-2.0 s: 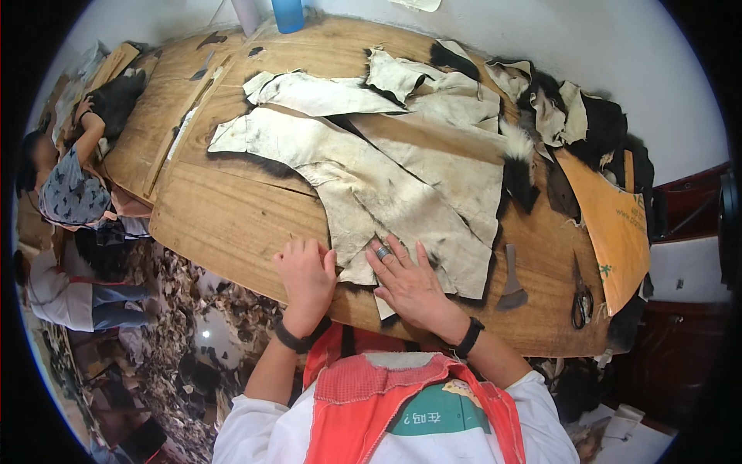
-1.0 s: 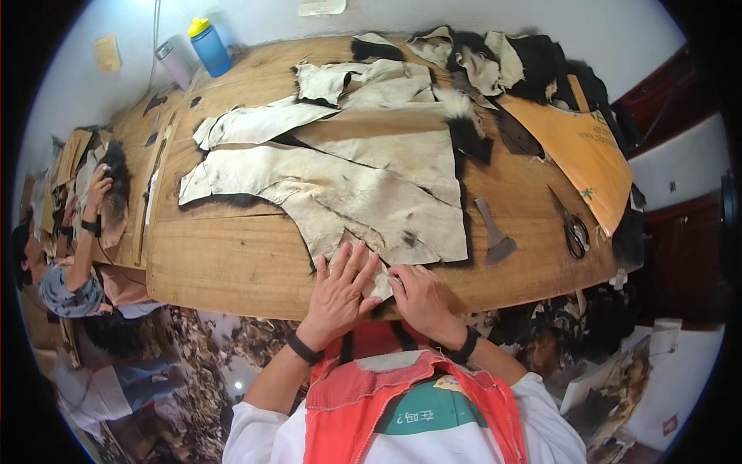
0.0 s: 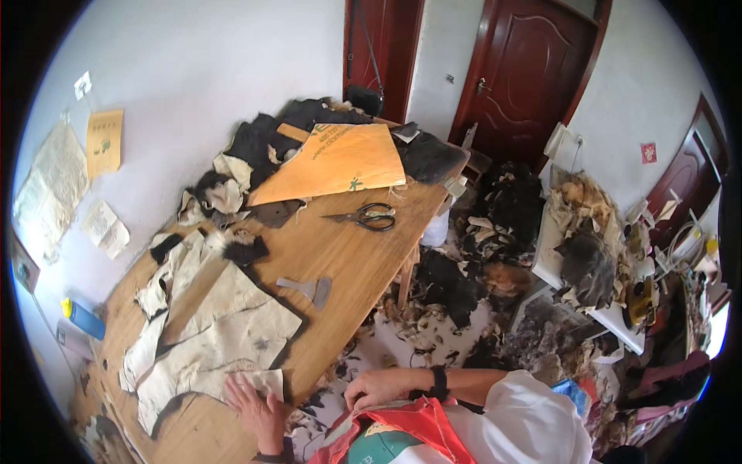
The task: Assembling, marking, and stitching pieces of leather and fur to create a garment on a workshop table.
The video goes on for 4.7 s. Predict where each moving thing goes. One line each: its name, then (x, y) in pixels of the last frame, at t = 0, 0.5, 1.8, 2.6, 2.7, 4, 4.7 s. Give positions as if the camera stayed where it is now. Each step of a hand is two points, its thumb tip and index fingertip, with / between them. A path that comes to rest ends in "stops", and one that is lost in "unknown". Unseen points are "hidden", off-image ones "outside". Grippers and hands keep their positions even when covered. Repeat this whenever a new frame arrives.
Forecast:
needle with white thread: hidden hidden (410, 279) (363, 299) (353, 297) (268, 284) (259, 287)
left hand: (271, 393)/(238, 376) (291, 388)/(276, 383) (424, 288)/(396, 262) (353, 383)/(352, 381) (315, 411)/(313, 410) (285, 380)/(254, 371) (288, 381)/(255, 372)
right hand: (355, 412)/(353, 410) (468, 196)/(468, 197) (411, 279)/(408, 279) (384, 202)/(386, 200) (432, 90)/(426, 82) (249, 354)/(247, 348) (243, 355)/(242, 354)

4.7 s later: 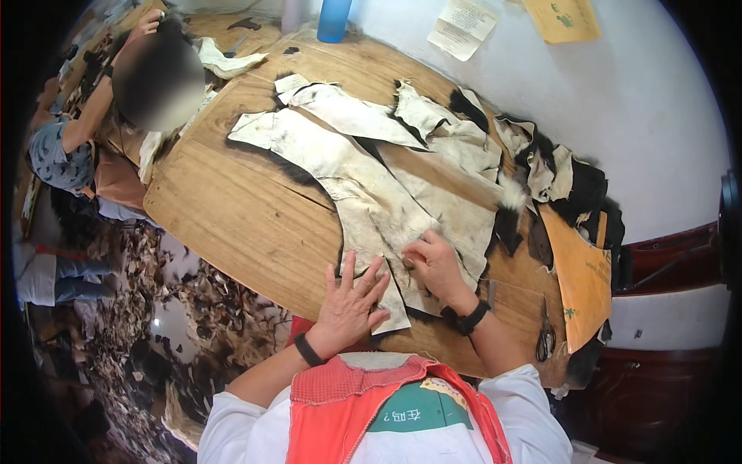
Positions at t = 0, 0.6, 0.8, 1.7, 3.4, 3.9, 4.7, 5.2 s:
needle with white thread: (496, 275) (498, 283) (499, 283) (475, 347) (418, 329) (409, 310) (394, 281) (404, 299)
left hand: (388, 316)/(387, 275) (387, 311)/(383, 267) (389, 309)/(382, 264) (377, 306)/(384, 266) (367, 309)/(390, 272) (381, 275)/(395, 270) (391, 280)/(397, 277) (389, 279)/(393, 276)
right hand: (405, 261)/(406, 259) (396, 278)/(395, 274) (401, 296)/(399, 291) (518, 358)/(515, 363) (427, 346)/(426, 344) (390, 291)/(401, 286) (395, 286)/(400, 286) (411, 281)/(411, 280)

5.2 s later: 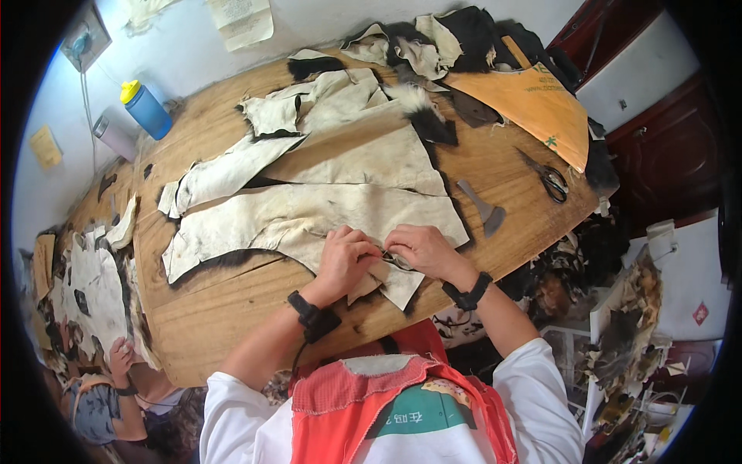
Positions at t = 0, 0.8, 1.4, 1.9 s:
needle with white thread: (400, 267) hidden hidden (452, 282)
right hand: (392, 248)/(392, 247) (385, 259)/(387, 234) (381, 286)/(381, 281) (508, 273)/(512, 276)

